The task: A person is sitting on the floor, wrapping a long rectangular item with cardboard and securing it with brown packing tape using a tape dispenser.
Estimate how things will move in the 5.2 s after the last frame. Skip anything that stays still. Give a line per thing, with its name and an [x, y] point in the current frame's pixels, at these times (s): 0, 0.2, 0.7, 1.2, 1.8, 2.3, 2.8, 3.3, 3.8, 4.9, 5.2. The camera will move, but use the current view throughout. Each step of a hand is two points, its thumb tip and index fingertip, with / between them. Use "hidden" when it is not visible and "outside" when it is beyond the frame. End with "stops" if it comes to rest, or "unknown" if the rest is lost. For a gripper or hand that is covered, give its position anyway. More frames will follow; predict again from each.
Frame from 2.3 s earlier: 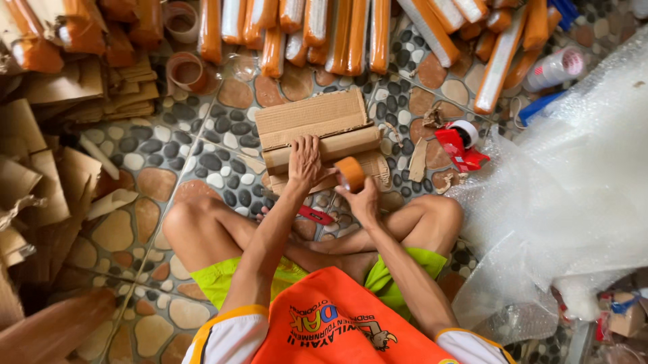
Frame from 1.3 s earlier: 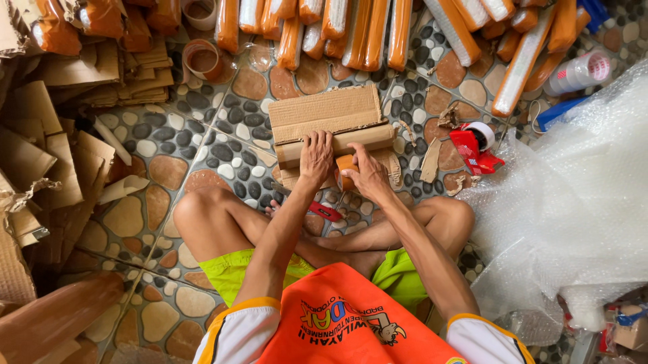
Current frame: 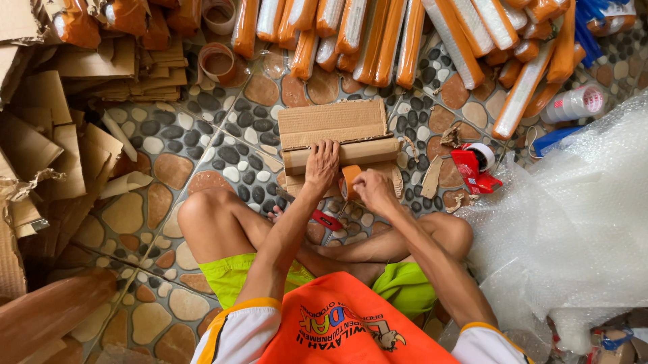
brown packing tape roll: [351, 183] [352, 183] [356, 185] [356, 185] [349, 155] [381, 199] [324, 201] [395, 190] [388, 184] [357, 194] [359, 186]
cardboard-wrapped long package: [341, 156] [342, 155] [342, 161] [343, 160] [339, 154] [381, 188] [333, 166] [336, 173] [330, 169] [303, 154] [301, 145]
left hand: [337, 161]/[336, 143] [337, 161]/[336, 143] [347, 177]/[341, 148] [347, 177]/[339, 147] [331, 166]/[339, 139] [380, 203]/[380, 208] [346, 185]/[334, 159] [335, 173]/[327, 165] [380, 189]/[391, 166] [223, 117]/[232, 111] [330, 197]/[348, 164]
right hand: [355, 196]/[352, 193] [372, 232]/[370, 233] [339, 149]/[343, 148] [332, 159]/[339, 152] [338, 155]/[343, 152] [370, 203]/[376, 213] [316, 198]/[314, 195] [375, 190]/[394, 193] [369, 186]/[381, 191] [344, 192]/[361, 201] [346, 182]/[358, 194]

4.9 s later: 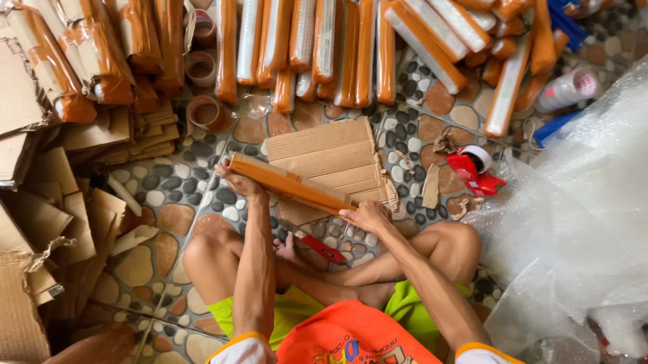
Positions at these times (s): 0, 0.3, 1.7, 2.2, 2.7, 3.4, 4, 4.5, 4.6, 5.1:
brown packing tape roll: [356, 214] [356, 207] [372, 200] [350, 207] [321, 240] [304, 199] [299, 196] [273, 206] [272, 201] [284, 204]
cardboard-wrapped long package: [294, 186] [292, 177] [300, 185] [287, 179] [355, 147] [384, 181] [378, 189] [376, 193] [369, 188] [369, 188]
red utility knife: [320, 247] [320, 247] [320, 247] [320, 247] [320, 247] [320, 247] [320, 247] [320, 247] [320, 247] [343, 224]
left hand: [211, 166]/[222, 157] [328, 222]/[340, 188] [242, 149]/[221, 141] [276, 164]/[234, 172] [356, 203]/[343, 178] [318, 201]/[316, 194] [322, 204]/[314, 191] [319, 203]/[288, 188] [321, 202]/[290, 186] [309, 193]/[291, 186]
right hand: [340, 216]/[360, 221] [340, 206]/[355, 215] [357, 209]/[368, 210] [336, 211]/[354, 217] [369, 216]/[379, 216] [430, 156]/[451, 184] [360, 202]/[361, 177] [349, 214]/[361, 181] [330, 231]/[335, 205] [354, 248]/[346, 218]

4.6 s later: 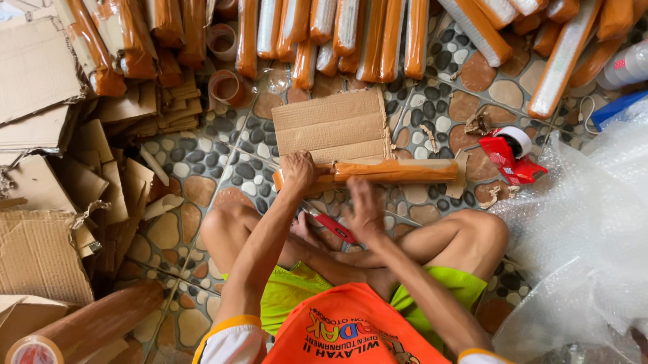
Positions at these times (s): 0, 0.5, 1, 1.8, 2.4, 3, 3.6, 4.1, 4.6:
brown packing tape roll: [290, 178] [301, 181] [282, 184] [263, 181] [257, 171] [249, 165] [240, 159] stops
cardboard-wrapped long package: [395, 171] [395, 171] [395, 171] [376, 164] [332, 132] [83, 47] [95, 43] stops
creased cardboard sheet: [332, 133] [332, 133] [332, 133] [332, 133] [332, 133] [332, 133] [358, 147] [359, 163] [350, 162]
red utility knife: [333, 225] [355, 204] [327, 189] [338, 228] stops
left hand: [336, 180]/[306, 163] [325, 171]/[308, 163] [288, 167]/[290, 174] [275, 166]/[272, 169] [262, 149]/[262, 150] [251, 141]/[250, 139] [290, 164]/[277, 138] [357, 187]/[355, 177] [358, 202]/[345, 189]
right hand: [344, 210]/[349, 184] [363, 229]/[358, 198] [329, 211]/[323, 189] [332, 211]/[318, 193] [322, 153]/[296, 116] [114, 107]/[56, 55] [357, 203]/[348, 171] [359, 188]/[362, 178] [360, 208]/[372, 190]

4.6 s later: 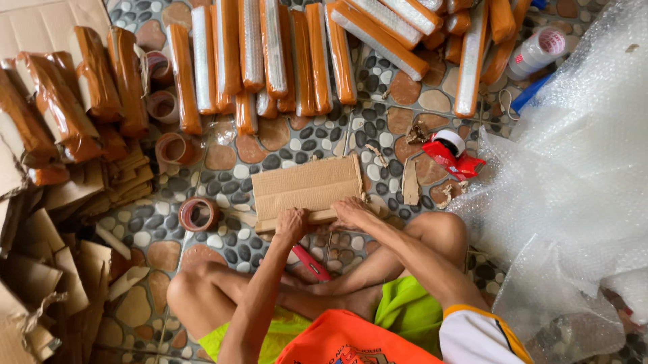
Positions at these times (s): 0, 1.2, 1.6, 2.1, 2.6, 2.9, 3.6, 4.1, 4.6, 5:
brown packing tape roll: [198, 214] [198, 214] [198, 214] [198, 214] [198, 214] [198, 214] [198, 214] [197, 214] [324, 191] [320, 216]
creased cardboard sheet: [309, 192] [308, 189] [301, 192] [300, 191] [303, 195] [305, 201] [305, 202] [302, 204] [297, 194] [301, 195]
long orange and white wrapped item: [472, 63] [304, 207] [301, 211] [302, 203] [300, 205] [300, 206] [300, 204] [299, 206] [299, 196] [298, 196]
left hand: [322, 230]/[307, 220] [319, 232]/[309, 227] [313, 222]/[304, 219] [306, 197]/[296, 196] [302, 214]/[291, 196] [308, 226]/[291, 198] [316, 223]/[299, 195] [300, 199]/[299, 188] [294, 195]/[291, 188] [313, 218]/[288, 188]
right hand: [322, 236]/[332, 215] [351, 203]/[335, 189] [338, 212]/[333, 206] [327, 225]/[322, 193] [315, 225]/[327, 195] [308, 216]/[322, 190] [308, 205]/[321, 192] [192, 213]/[210, 205] [321, 212]/[339, 189] [307, 240]/[334, 220]

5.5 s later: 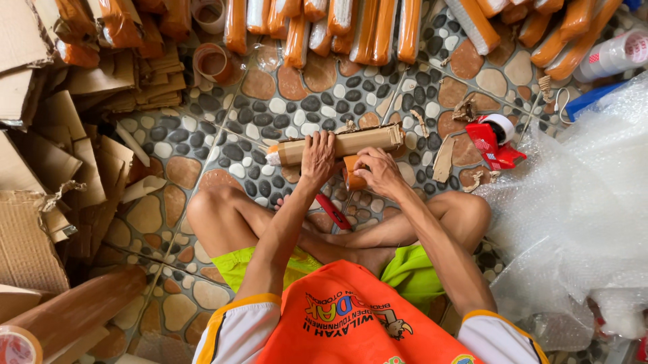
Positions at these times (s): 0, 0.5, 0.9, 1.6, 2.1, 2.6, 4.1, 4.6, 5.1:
brown packing tape roll: [354, 172] [357, 174] [357, 177] [351, 158] [393, 189] [354, 187] [403, 151] [352, 161] [364, 174]
creased cardboard sheet: [341, 145] [343, 148] [337, 152] [337, 145] [371, 167] [365, 148] [366, 132] [294, 138] [296, 144]
long orange and white wrapped item: [334, 146] [336, 150] [331, 152] [331, 146] [371, 167] [359, 149] [366, 132] [294, 138] [296, 144]
left hand: [345, 171]/[332, 135] [348, 173]/[335, 136] [344, 161]/[337, 137] [344, 180]/[329, 138] [378, 193]/[361, 157] [364, 166]/[355, 147] [375, 124]/[367, 90] [229, 102]/[251, 102] [288, 144]/[289, 121]
right hand: [354, 176]/[355, 174] [358, 169]/[359, 167] [341, 138]/[346, 120] [346, 157]/[350, 165] [384, 191]/[392, 200] [345, 180]/[348, 186] [395, 144]/[400, 157] [341, 171]/[353, 167] [349, 174]/[366, 183]

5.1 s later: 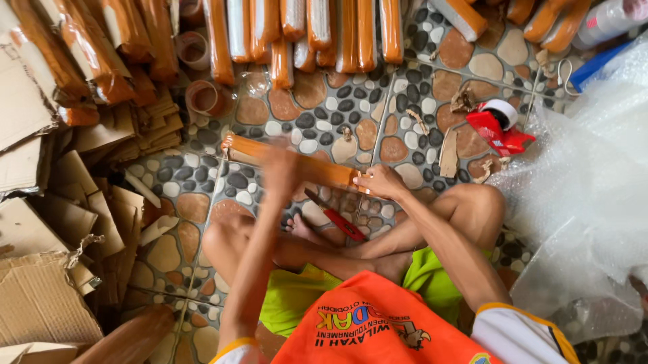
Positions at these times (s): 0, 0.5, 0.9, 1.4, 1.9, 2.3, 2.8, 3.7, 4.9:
brown packing tape roll: [366, 182] [413, 152] [368, 152] [317, 157] [299, 162] [343, 175] [356, 200] [303, 168] [285, 187]
creased cardboard sheet: [294, 164] [361, 145] [323, 151] [287, 159] [247, 155] [269, 162] [301, 123] [381, 147] [371, 157]
long orange and white wrapped item: [294, 164] [359, 141] [323, 148] [284, 157] [245, 155] [267, 162] [301, 123] [381, 147] [371, 157]
red utility knife: [342, 222] [342, 222] [342, 222] [342, 222] [342, 222] [342, 222] [342, 222] [342, 222] [346, 196]
left hand: [286, 165]/[283, 143] [384, 153]/[379, 110] [315, 141]/[319, 113] [264, 147]/[269, 121] [226, 136]/[192, 127] [220, 131]/[186, 153] [330, 131]/[307, 129] [325, 175]/[323, 159] [295, 173]/[291, 170]
right hand: [351, 184]/[369, 190] [398, 141]/[403, 152] [348, 142]/[362, 153] [299, 151]/[318, 160] [290, 178]/[298, 172] [329, 176]/[354, 179] [348, 187]/[354, 189] [392, 136]/[409, 157] [361, 218]/[347, 195]

